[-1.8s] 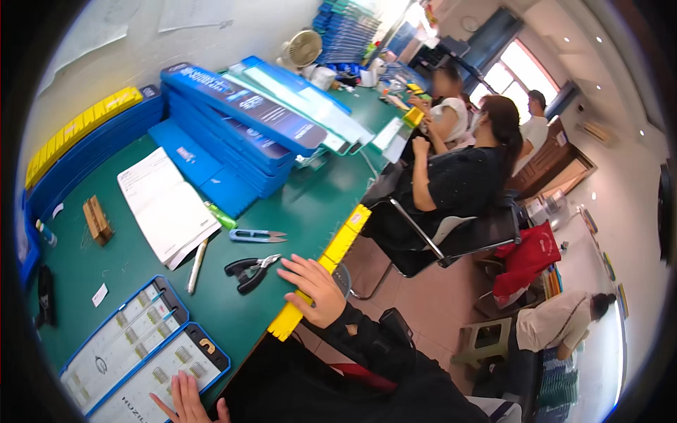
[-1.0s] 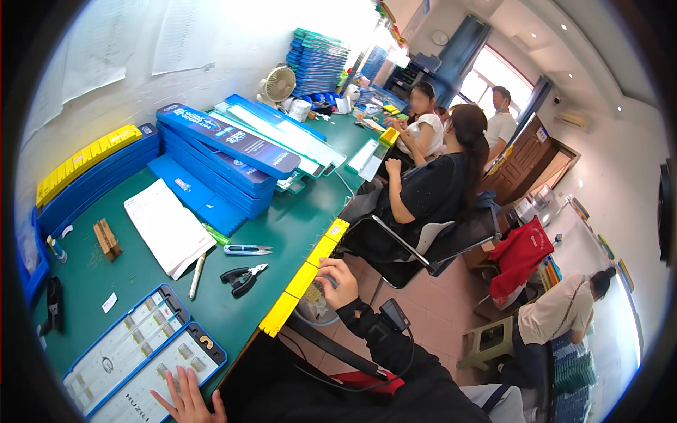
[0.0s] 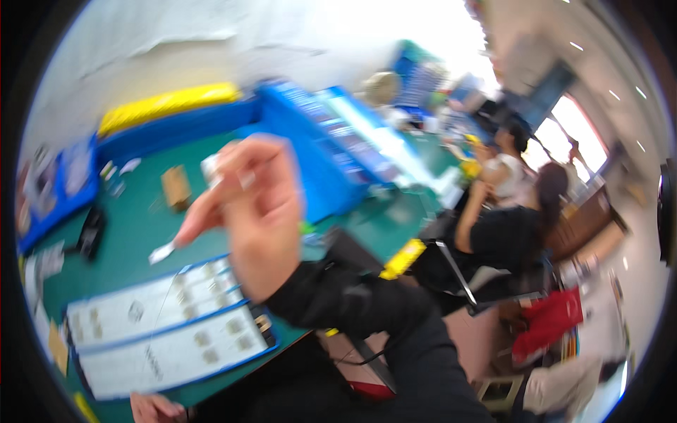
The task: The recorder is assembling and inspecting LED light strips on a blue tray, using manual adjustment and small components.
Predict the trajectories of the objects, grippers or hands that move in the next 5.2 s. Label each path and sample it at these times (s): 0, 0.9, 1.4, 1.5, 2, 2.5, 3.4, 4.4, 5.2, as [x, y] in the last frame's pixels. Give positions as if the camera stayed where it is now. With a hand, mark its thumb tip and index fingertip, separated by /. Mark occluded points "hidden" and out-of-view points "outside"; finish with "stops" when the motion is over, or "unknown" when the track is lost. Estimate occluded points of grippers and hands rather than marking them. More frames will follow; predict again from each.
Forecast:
black-handled pliers: hidden hidden hidden hidden hidden hidden hidden [325, 266] [231, 326]
left hand: [141, 401]/[157, 402] [102, 388]/[94, 376] [98, 391]/[85, 383] [98, 392]/[86, 383] [100, 393]/[85, 383] [103, 395]/[94, 381] [112, 396]/[93, 374] [226, 370]/[203, 347] [229, 371]/[203, 347]
right hand: [225, 163]/[224, 159] [144, 363]/[132, 361] [95, 379]/[96, 375] [95, 379]/[97, 375] [95, 379]/[97, 375] [122, 374]/[117, 369] [186, 293]/[182, 291] [323, 288]/[310, 253] [239, 293]/[236, 296]

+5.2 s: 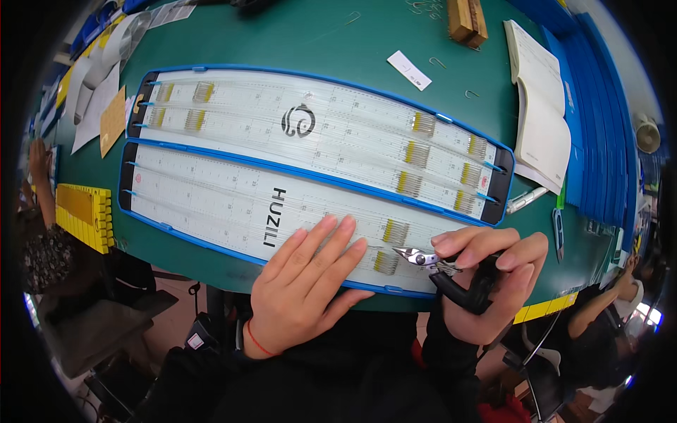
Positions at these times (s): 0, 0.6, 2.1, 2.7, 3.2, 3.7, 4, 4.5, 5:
right hand: [531, 273]/[506, 253] [509, 262]/[486, 254] [522, 270]/[501, 267] [523, 269]/[497, 272] [515, 276]/[492, 270] [478, 153]/[472, 134] [372, 21]/[374, 18] [510, 108]/[513, 108] [452, 266]/[452, 265]

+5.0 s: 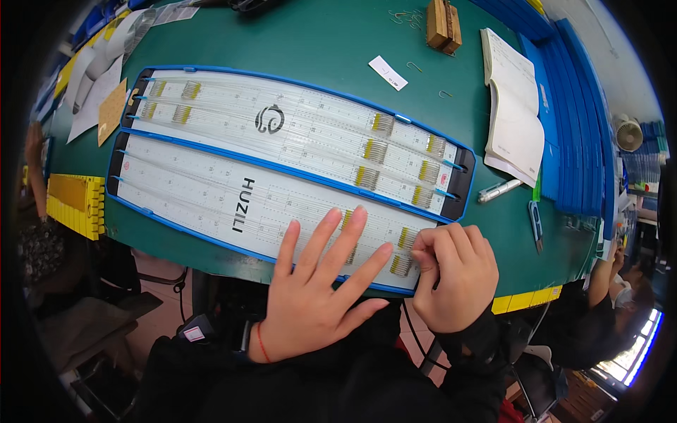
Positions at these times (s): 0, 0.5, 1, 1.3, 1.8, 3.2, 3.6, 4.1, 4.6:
black-handled pliers: hidden [475, 287] [448, 280] [448, 283] [446, 282] [447, 287] [445, 288] [446, 290] [460, 309]
left hand: [380, 301]/[381, 253] [372, 294]/[384, 254] [368, 294]/[376, 255] unknown
right hand: [426, 253]/[426, 250] [541, 286]/[517, 275] [530, 274]/[497, 268] [530, 274]/[500, 273] [529, 272]/[499, 272] [532, 277]/[500, 272] [531, 276]/[499, 273] [530, 274]/[497, 274] [531, 312]/[510, 300]

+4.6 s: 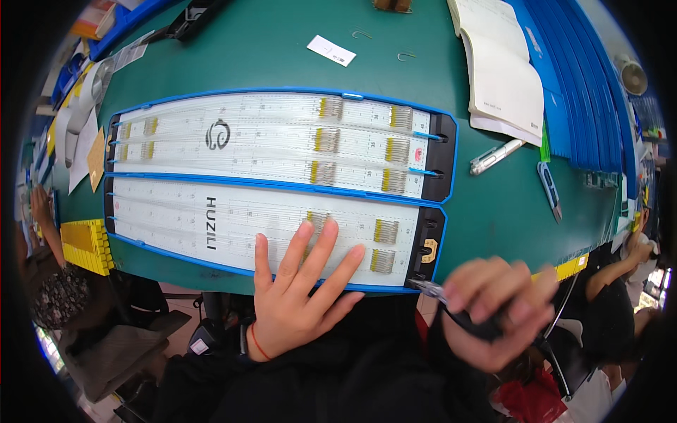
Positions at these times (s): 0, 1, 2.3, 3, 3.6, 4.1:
blue hinged HUZILI tray: [259, 182] [210, 148] [329, 4] [321, 0] outside outside
black-handled pliers: [460, 307] hidden [531, 260] stops
left hand: [354, 295]/[351, 250] [249, 286]/[188, 272] [187, 189]/[230, 183] [187, 192]/[226, 179] [187, 187]/[223, 167] [185, 196]/[220, 171]
right hand: [542, 313]/[516, 299] [463, 69]/[419, 116] [471, 179]/[416, 119] [474, 183]/[419, 122] [468, 182]/[418, 120] [473, 179]/[420, 121]

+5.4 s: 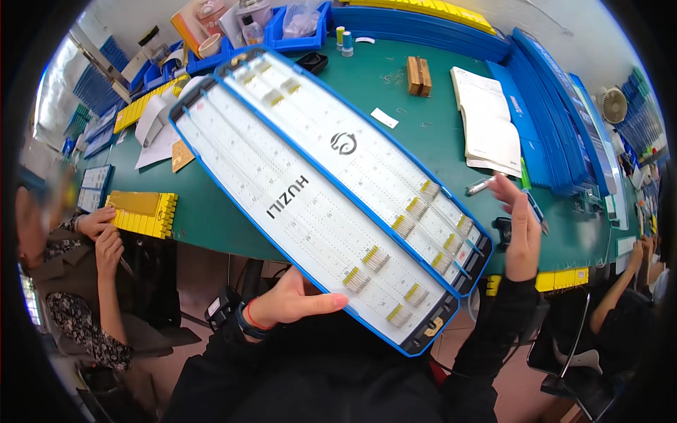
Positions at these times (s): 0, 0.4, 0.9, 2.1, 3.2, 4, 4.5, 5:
black-handled pliers: [504, 229] [515, 239] [484, 248] [466, 261] [465, 259] stops
left hand: [345, 302]/[355, 248] [369, 266]/[370, 236] [400, 287]/[414, 259] [394, 274]/[395, 269] [393, 269]/[395, 265] stops
right hand: [518, 202]/[500, 183] [502, 256]/[510, 215] [522, 228]/[516, 210] [519, 229]/[497, 235] [522, 230]/[496, 233] [515, 226]/[494, 233] unknown

